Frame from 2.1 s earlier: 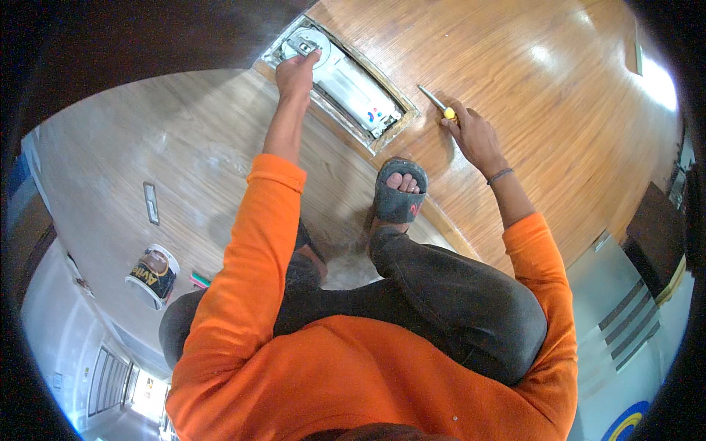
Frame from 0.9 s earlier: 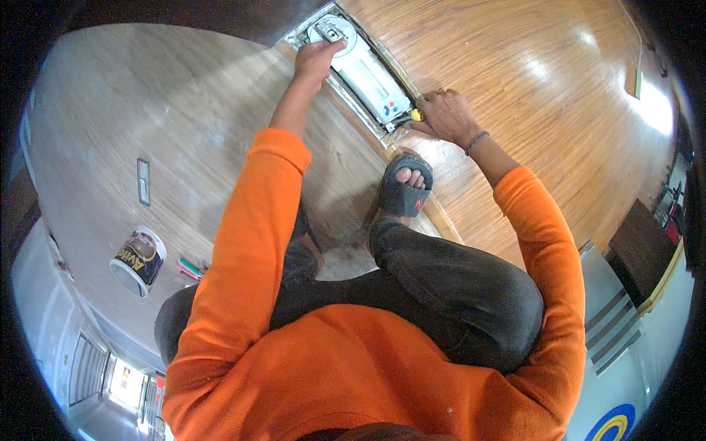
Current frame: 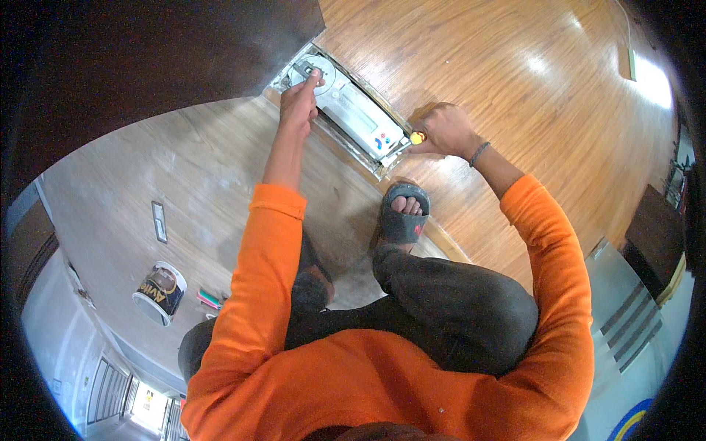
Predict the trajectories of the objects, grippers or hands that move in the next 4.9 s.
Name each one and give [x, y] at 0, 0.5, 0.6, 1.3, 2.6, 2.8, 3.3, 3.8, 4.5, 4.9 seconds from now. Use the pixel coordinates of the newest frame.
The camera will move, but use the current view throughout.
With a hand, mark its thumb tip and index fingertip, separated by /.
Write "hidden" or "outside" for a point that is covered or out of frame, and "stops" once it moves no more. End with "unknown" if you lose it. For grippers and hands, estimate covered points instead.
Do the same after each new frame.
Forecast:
silver floor spring door closer: [349, 108] [363, 122] [363, 124] [278, 183] [243, 180] [235, 180] stops
yellow and red screwdriver: [416, 138] [424, 164] [427, 165] [355, 180] [363, 174] [338, 155] [229, 145] [240, 240] [256, 252] [257, 254]
Avitex paint bucket: [160, 292] [160, 292] [160, 292] [160, 292] [160, 292] [160, 292] [160, 292] [160, 292] [158, 273] [158, 278]
left hand: [319, 72]/[324, 84] [339, 86]/[344, 100] [340, 90]/[345, 102] [237, 179]/[252, 182] [206, 163]/[225, 179] [189, 158]/[208, 175] [113, 256]/[137, 274] [190, 298]/[208, 300] [179, 290]/[186, 281] [180, 293]/[185, 288]
right hand: [413, 152]/[424, 131] [420, 173]/[424, 156] [423, 172]/[426, 157] [363, 188]/[352, 167] [349, 190]/[361, 175] [328, 170]/[341, 158] [232, 168]/[241, 146] [252, 251]/[248, 238] [265, 264]/[267, 254] [264, 270]/[268, 252]

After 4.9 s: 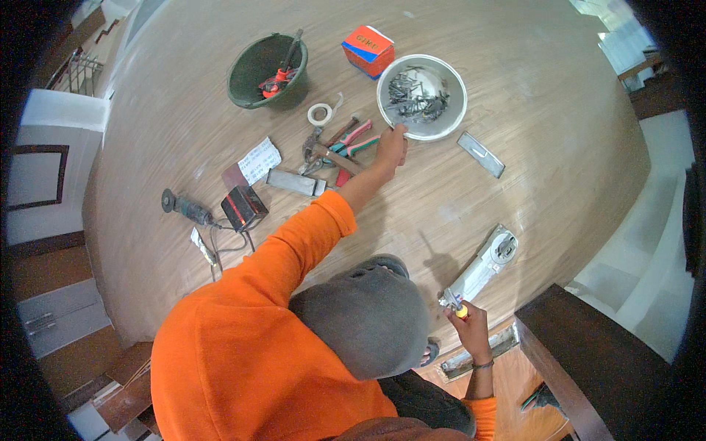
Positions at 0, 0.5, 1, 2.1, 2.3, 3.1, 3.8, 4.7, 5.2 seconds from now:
yellow and red screwdriver: [460, 311] [458, 310] [459, 311] [455, 335] [450, 332] [424, 330] [452, 322] [466, 316] [464, 316]
Avitex paint bucket: [421, 98] [413, 82] stops
small metal bolts: hidden hidden [415, 133] [437, 292] [435, 308] [432, 301] [430, 296] stops
small metal bolt: hidden hidden hidden hidden hidden hidden [439, 313] [455, 309] [452, 309]
left hand: [403, 128]/[405, 138] [407, 112]/[399, 124] [406, 93]/[425, 113] [445, 292]/[447, 298] [443, 312]/[444, 316] [423, 321]/[427, 317] [429, 297]/[426, 299] stops
right hand: [447, 310]/[454, 313] [448, 313]/[454, 312] [447, 313]/[456, 315] [450, 341]/[456, 332] [445, 340]/[452, 327] [419, 334]/[429, 327] [440, 319]/[442, 318] [455, 312]/[455, 314] [452, 311]/[453, 312]

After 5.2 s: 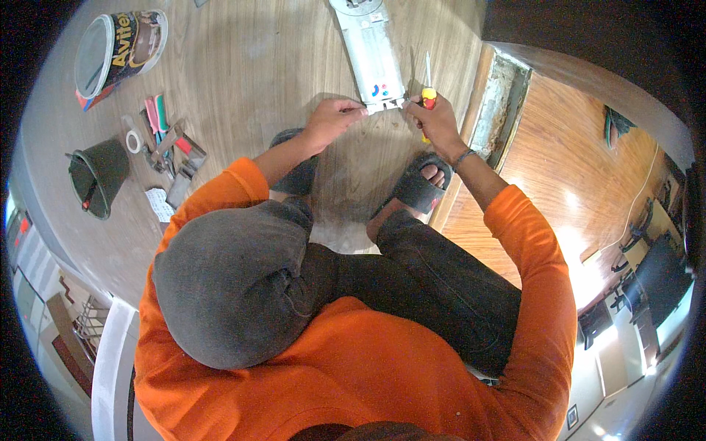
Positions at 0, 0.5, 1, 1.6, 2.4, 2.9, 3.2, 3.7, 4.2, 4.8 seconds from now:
yellow and red screwdriver: [428, 96] [433, 90] [431, 93] [436, 93] [482, 130] [523, 136] [524, 133] [532, 119] [539, 119] [481, 183]
left hand: [367, 113]/[366, 115] [365, 113]/[359, 113] [358, 103]/[359, 112] [357, 101]/[358, 116] [342, 132]/[322, 141] [316, 151]/[295, 166] [315, 145]/[296, 160] stops
right hand: [406, 105]/[412, 104] [409, 99]/[415, 99] [409, 101]/[413, 102] [413, 98]/[425, 98] [484, 141]/[486, 119] [524, 142]/[529, 131] [524, 139]/[529, 128] [534, 125]/[540, 122] [542, 122]/[547, 125] [483, 184]/[480, 181]

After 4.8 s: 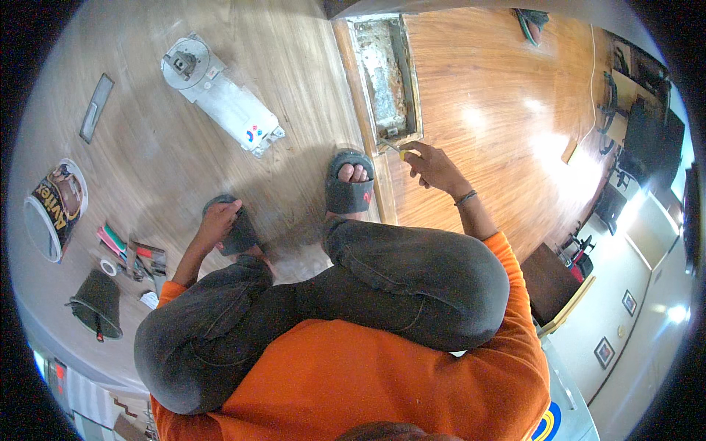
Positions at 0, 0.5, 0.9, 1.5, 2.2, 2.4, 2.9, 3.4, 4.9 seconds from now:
yellow and red screwdriver: [405, 154] [417, 143] [413, 139] [413, 146] [414, 140] [422, 133] [403, 153] [387, 171] [329, 103]
left hand: [238, 201]/[231, 221] [238, 201]/[229, 220] [237, 200]/[229, 219] [238, 200]/[230, 218] [238, 200]/[229, 218] [237, 200]/[229, 219] [236, 200]/[230, 219] [238, 201]/[232, 218] [208, 190]/[210, 206]
right hand: [406, 155]/[404, 152] [418, 145]/[417, 140] [417, 139]/[415, 139] [413, 150]/[412, 144] [419, 139]/[420, 139] [420, 135]/[426, 131] [402, 153]/[402, 154] [385, 170]/[384, 164] [333, 110]/[328, 91]

